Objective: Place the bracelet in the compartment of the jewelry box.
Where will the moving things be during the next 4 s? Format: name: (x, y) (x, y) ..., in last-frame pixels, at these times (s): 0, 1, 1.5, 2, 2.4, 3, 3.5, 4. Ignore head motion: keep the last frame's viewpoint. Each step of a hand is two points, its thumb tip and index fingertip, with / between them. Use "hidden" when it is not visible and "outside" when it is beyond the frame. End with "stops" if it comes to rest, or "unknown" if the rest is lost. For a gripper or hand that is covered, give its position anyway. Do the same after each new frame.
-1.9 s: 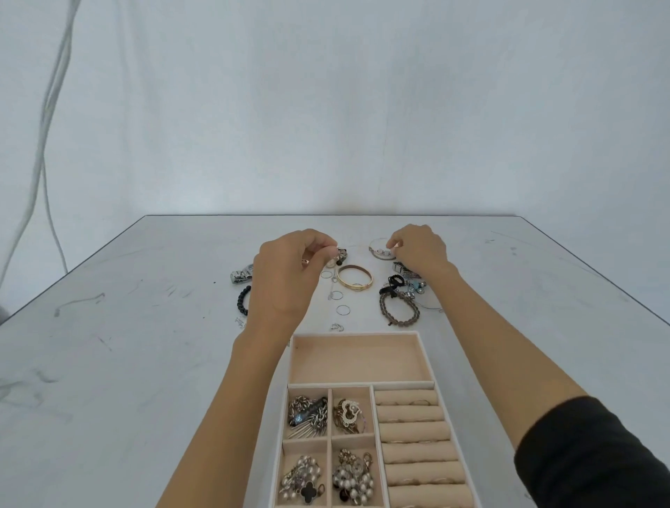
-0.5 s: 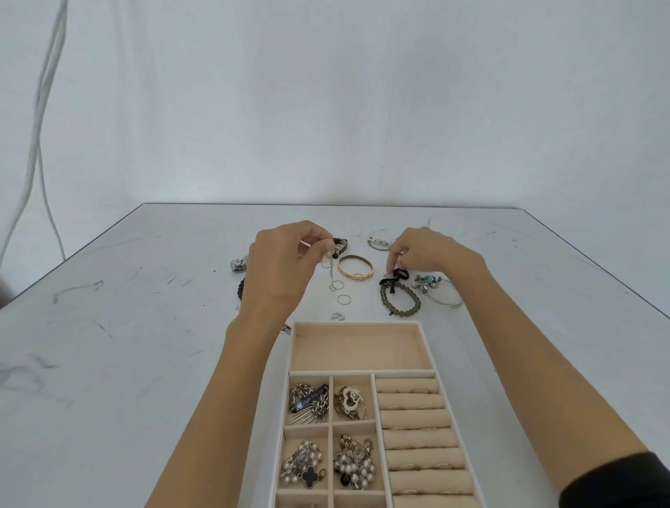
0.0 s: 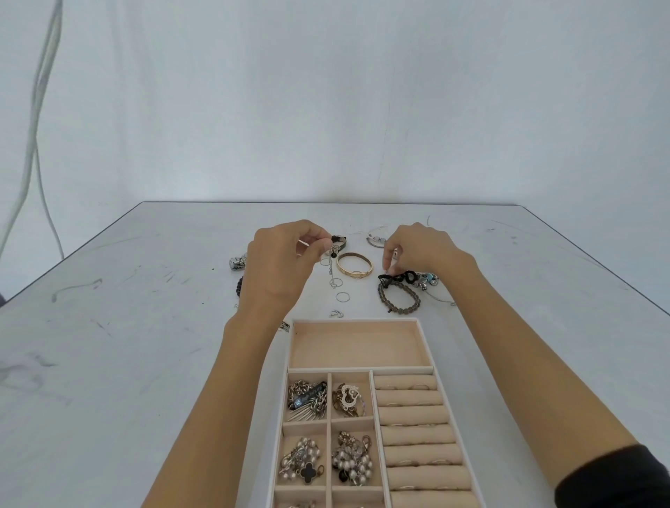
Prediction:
dangling earring with black bead: (333, 257) (321, 269) (292, 331) (354, 433) (362, 479) outside outside outside
white heart-shaped charm: (389, 271) (363, 282) (389, 391) (437, 416) (434, 420) (421, 431) (420, 441) (417, 438)
left hand: (328, 237)/(331, 240) (304, 252)/(309, 252) (272, 324)/(281, 316) (353, 420)/(358, 402) (355, 492)/(362, 465) outside/(367, 507) outside/(366, 500) outside
right hand: (389, 272)/(385, 266) (374, 274)/(375, 267) (401, 390)/(398, 379) (450, 421)/(455, 410) (444, 422)/(453, 418) (435, 442)/(434, 408) (433, 450)/(441, 446) (428, 445)/(433, 439)

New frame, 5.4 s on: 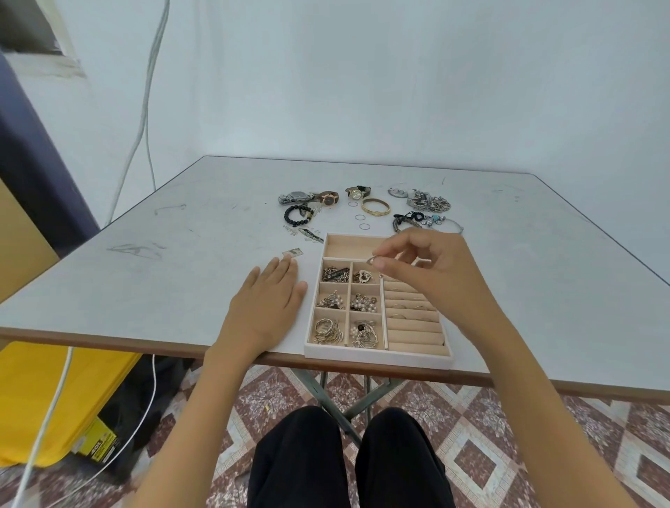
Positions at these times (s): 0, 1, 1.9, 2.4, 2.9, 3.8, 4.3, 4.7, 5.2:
white heart-shaped charm: (372, 261) (360, 296) (362, 298) stops
left hand: (300, 279)/(293, 253) (300, 280)/(293, 254) (300, 280)/(293, 254) (300, 279)/(294, 253) (293, 241)/(296, 242) (359, 209)/(361, 209) (360, 212)/(358, 210) (359, 214)/(357, 211) (359, 204)/(359, 201)
right hand: (374, 262)/(376, 256) (353, 293)/(353, 289) (328, 283)/(328, 286) (385, 248)/(385, 250) (392, 222)/(390, 225) (363, 221)/(365, 218) (372, 227)/(371, 226) (373, 229)/(375, 223) (368, 225)/(371, 218)

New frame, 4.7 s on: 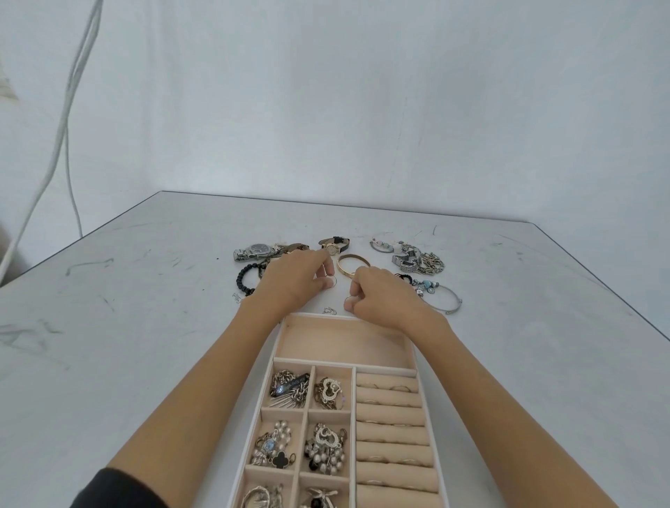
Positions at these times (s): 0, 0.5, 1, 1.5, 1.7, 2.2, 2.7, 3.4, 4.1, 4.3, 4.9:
thin metal ring: (333, 281) (330, 272) (357, 292) (390, 472) (380, 459) (373, 451) (372, 450) (389, 497) outside (378, 498) (373, 465)
thin metal ring: (348, 301) (345, 296) (372, 290) (411, 474) (413, 498) (410, 498) (415, 494) (414, 465) stops
left hand: (332, 278)/(330, 273) (331, 270)/(331, 265) (352, 284)/(356, 278) (392, 472)/(392, 449) (381, 457)/(382, 441) (369, 443)/(373, 434) (370, 446)/(374, 434) (397, 502)/(394, 478) (319, 470)/(391, 460) (303, 500)/(385, 499) (294, 497)/(381, 494)
right hand: (349, 299)/(352, 291) (342, 297)/(346, 287) (367, 290)/(381, 286) (411, 487)/(435, 495) outside (411, 504)/outside (411, 500)/(417, 507) (442, 440)/(445, 379) (440, 442)/(440, 384) stops

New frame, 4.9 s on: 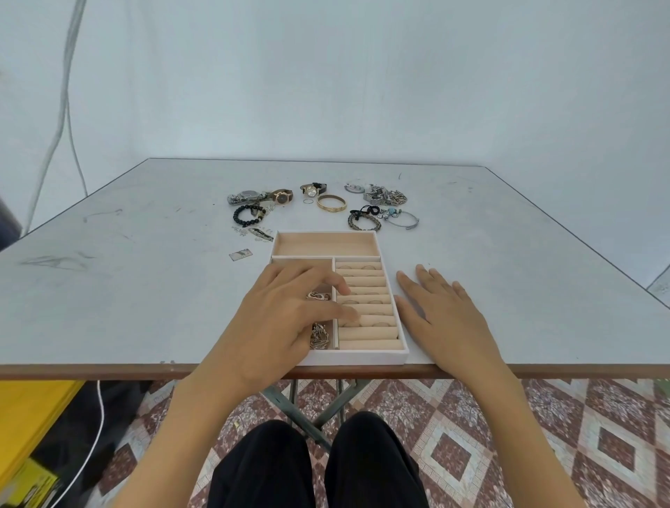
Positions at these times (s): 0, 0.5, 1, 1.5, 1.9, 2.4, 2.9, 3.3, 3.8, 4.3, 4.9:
thin metal ring: (308, 198) (308, 198) (324, 200) (337, 201) (334, 204) (332, 206) (334, 204) (334, 204) (338, 186) (359, 256) (376, 325)
thin metal ring: (308, 201) (308, 201) (305, 204) (303, 206) (302, 207) (300, 212) (299, 212) (299, 211) (301, 197) (300, 251) (298, 253)
left hand: (296, 314)/(354, 315) (263, 250)/(299, 248) (287, 203)/(311, 197) (293, 207)/(313, 205) (299, 206)/(303, 204) (297, 207)/(296, 206) (298, 207)/(294, 203) (297, 209)/(298, 206) (302, 193)/(300, 189) (297, 245)/(293, 242) (294, 249)/(290, 245)
right hand: (397, 293)/(399, 265) (395, 288)/(393, 268) (333, 219)/(323, 214) (357, 203)/(339, 204) (346, 198)/(339, 201) (341, 201)/(338, 202) (336, 208)/(331, 205) (336, 206)/(332, 204) (336, 185)/(339, 182) (359, 256)/(360, 250) (379, 325)/(373, 324)

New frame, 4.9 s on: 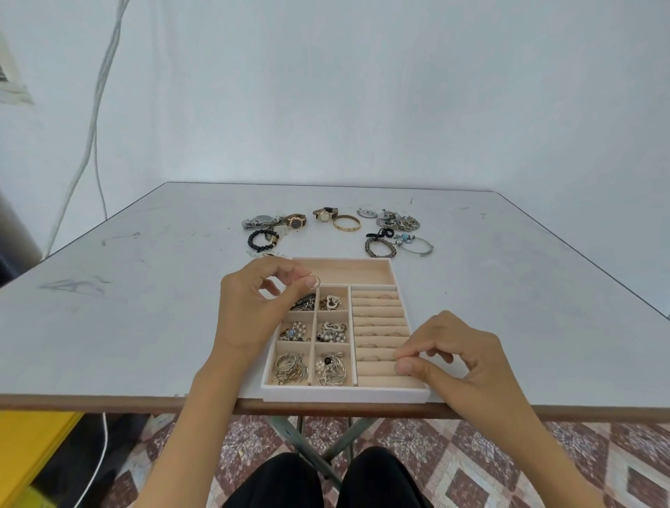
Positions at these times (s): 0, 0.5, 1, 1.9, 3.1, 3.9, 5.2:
thin metal ring: (314, 282) (316, 284) (316, 285) (351, 324) (372, 367) (373, 374) (373, 374)
left hand: (311, 278)/(308, 274) (314, 281)/(310, 276) (315, 283)/(311, 276) (360, 323)/(352, 314) (384, 356)/(385, 358) (313, 284)/(320, 277) (263, 272)/(281, 265)
right hand: (401, 362)/(394, 360) (399, 364)/(391, 367) (399, 358)/(393, 353) (431, 322)/(410, 300) (416, 326)/(407, 295) (417, 326)/(407, 296) (428, 327)/(403, 293)

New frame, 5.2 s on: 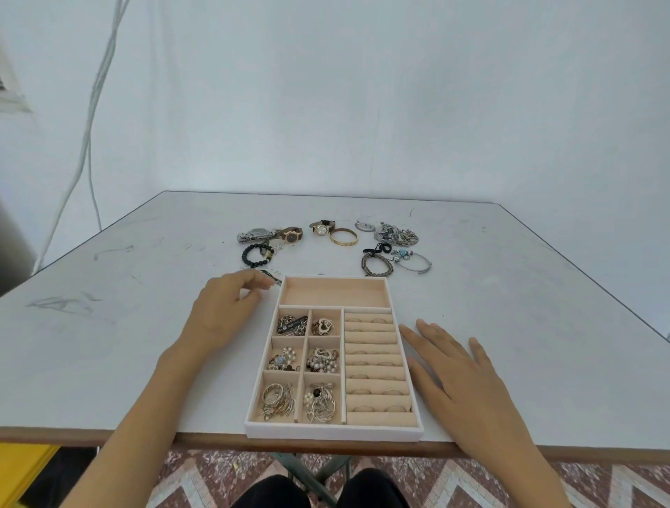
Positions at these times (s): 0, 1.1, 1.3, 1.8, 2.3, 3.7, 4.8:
gray-brown beaded bracelet: (377, 266) (377, 266) (372, 263) (333, 251) (311, 239) (275, 264) (264, 268)
black hair clips: (379, 249) (379, 249) (379, 249) (379, 249) (371, 251) (330, 297) (323, 315)
left hand: (255, 292)/(273, 284) (283, 252)/(300, 237) (299, 242)/(310, 235) (340, 246)/(342, 242) (314, 223)/(316, 229) (265, 244)/(276, 244) (258, 246)/(267, 251)
right hand: (421, 360)/(397, 317) (373, 268)/(374, 260) (367, 269)/(371, 268) (339, 238)/(339, 239) (378, 248)/(373, 242) (329, 299)/(332, 287) (332, 299)/(311, 296)

